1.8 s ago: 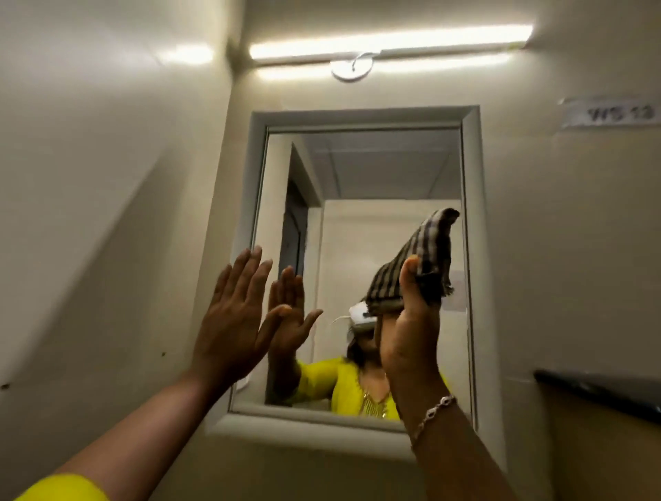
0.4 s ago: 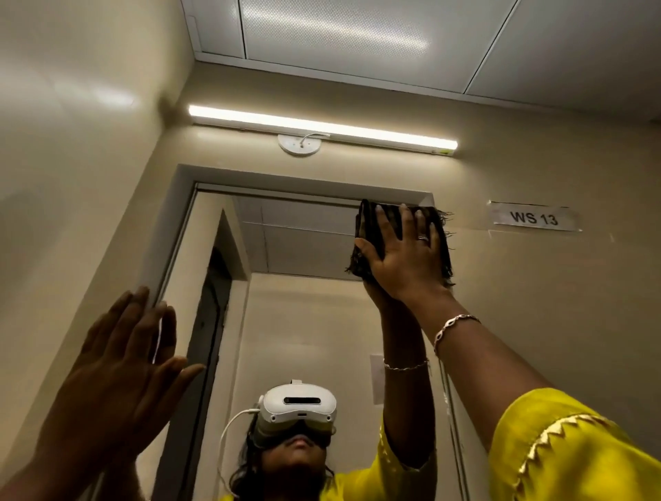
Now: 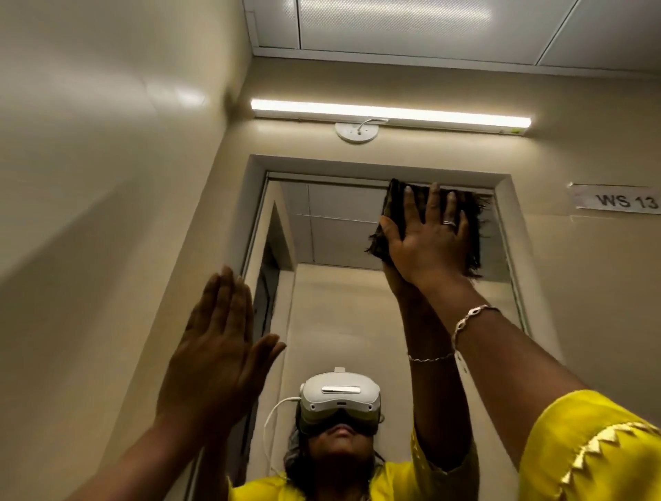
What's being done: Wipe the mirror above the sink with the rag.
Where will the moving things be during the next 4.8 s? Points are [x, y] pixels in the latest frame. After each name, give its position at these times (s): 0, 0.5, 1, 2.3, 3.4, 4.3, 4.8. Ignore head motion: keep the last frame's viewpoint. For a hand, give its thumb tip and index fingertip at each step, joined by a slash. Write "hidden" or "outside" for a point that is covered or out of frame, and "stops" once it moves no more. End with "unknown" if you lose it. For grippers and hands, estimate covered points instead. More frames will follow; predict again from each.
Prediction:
dark checkered rag: [430, 227] [320, 216] [295, 209] [483, 238] [298, 240] [401, 270] [490, 279]
left hand: [277, 329]/[240, 277] [273, 325]/[237, 279] [272, 327]/[237, 283] [258, 347]/[224, 293] [260, 324]/[227, 273] [280, 334]/[234, 280] unknown
right hand: [387, 215]/[411, 181] [274, 205]/[301, 172] [250, 211]/[265, 171] [439, 231]/[457, 194] [249, 233]/[273, 193] [354, 273]/[368, 225] [443, 275]/[460, 230]

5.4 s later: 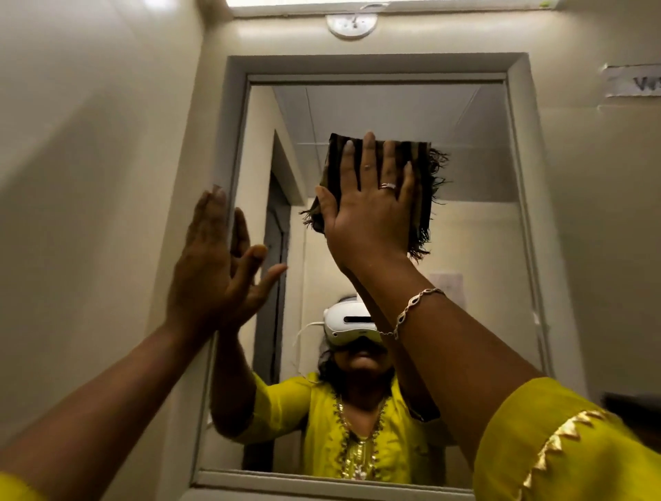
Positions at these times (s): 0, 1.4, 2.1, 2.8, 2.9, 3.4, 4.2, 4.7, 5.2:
dark checkered rag: [376, 191] [385, 215] [502, 223] [353, 238] [330, 236] [283, 232] [441, 252] [495, 266] [395, 279]
left hand: [278, 247]/[224, 195] [275, 242]/[220, 195] [257, 269]/[217, 217] [273, 258]/[233, 193] [268, 245]/[231, 191] [243, 231]/[224, 187] [261, 269]/[227, 221] [256, 281]/[222, 229] [262, 283]/[220, 232]
right hand: [322, 184]/[351, 136] [334, 220]/[351, 170] [447, 216]/[475, 171] [297, 228]/[333, 188] [273, 227]/[309, 187] [234, 240]/[239, 180] [386, 257]/[404, 205] [438, 249]/[472, 207] [337, 263]/[377, 224]

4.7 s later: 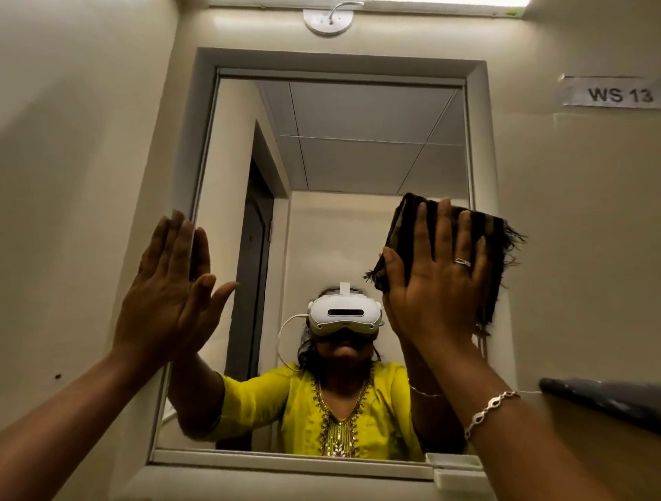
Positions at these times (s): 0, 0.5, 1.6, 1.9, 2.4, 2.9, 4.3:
dark checkered rag: [443, 260] [352, 271] [287, 277] [349, 287] [443, 292] [405, 314] [322, 327]
right hand: [392, 244]/[427, 205] [297, 255]/[338, 219] [235, 286]/[255, 231] [299, 291]/[318, 239] [392, 288]/[415, 238] [348, 294]/[394, 258] [273, 339]/[286, 282]

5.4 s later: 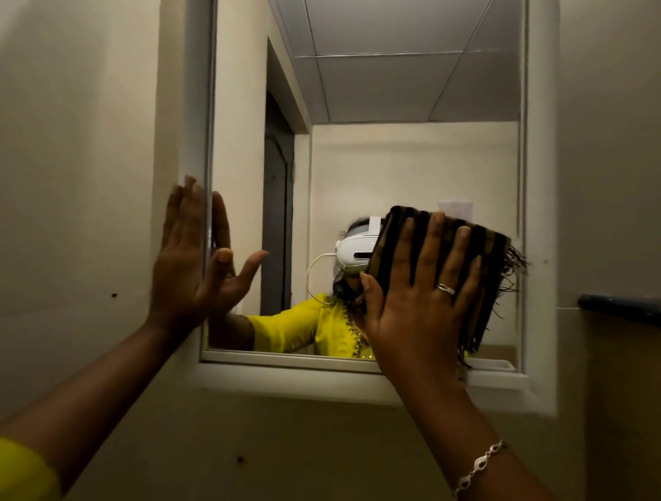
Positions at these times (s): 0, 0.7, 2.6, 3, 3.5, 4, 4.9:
dark checkered rag: [436, 281] [257, 279] [500, 321] [458, 319] [300, 307] [268, 303] [233, 362]
left hand: [268, 264]/[216, 200] [212, 235]/[195, 189] unknown
right hand: [372, 268]/[417, 221] [211, 287]/[230, 226] [437, 320]/[469, 266] [398, 325]/[422, 269] [250, 327]/[260, 271] [223, 350]/[211, 298] [206, 373]/[187, 360]

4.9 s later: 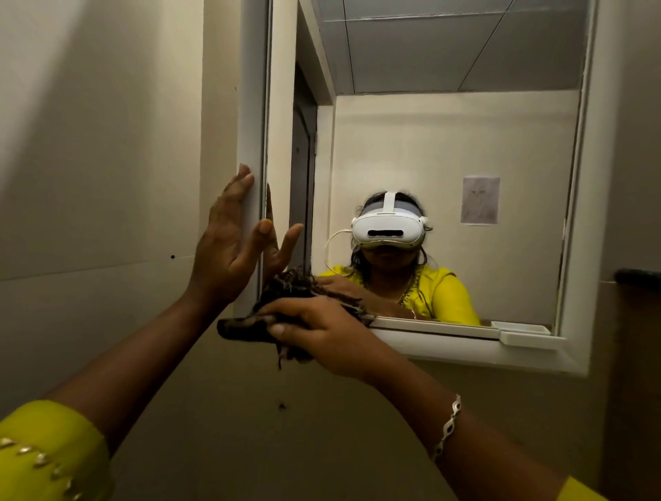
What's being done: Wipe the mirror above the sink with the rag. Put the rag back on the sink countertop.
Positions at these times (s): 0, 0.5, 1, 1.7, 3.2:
dark checkered rag: [292, 315] [314, 338] [397, 343] outside outside
left hand: [268, 215]/[249, 170] [257, 204]/[272, 197] [376, 280]/[390, 277] outside outside
right hand: [271, 322]/[251, 312] [312, 293]/[292, 286] [408, 278]/[379, 279] outside outside

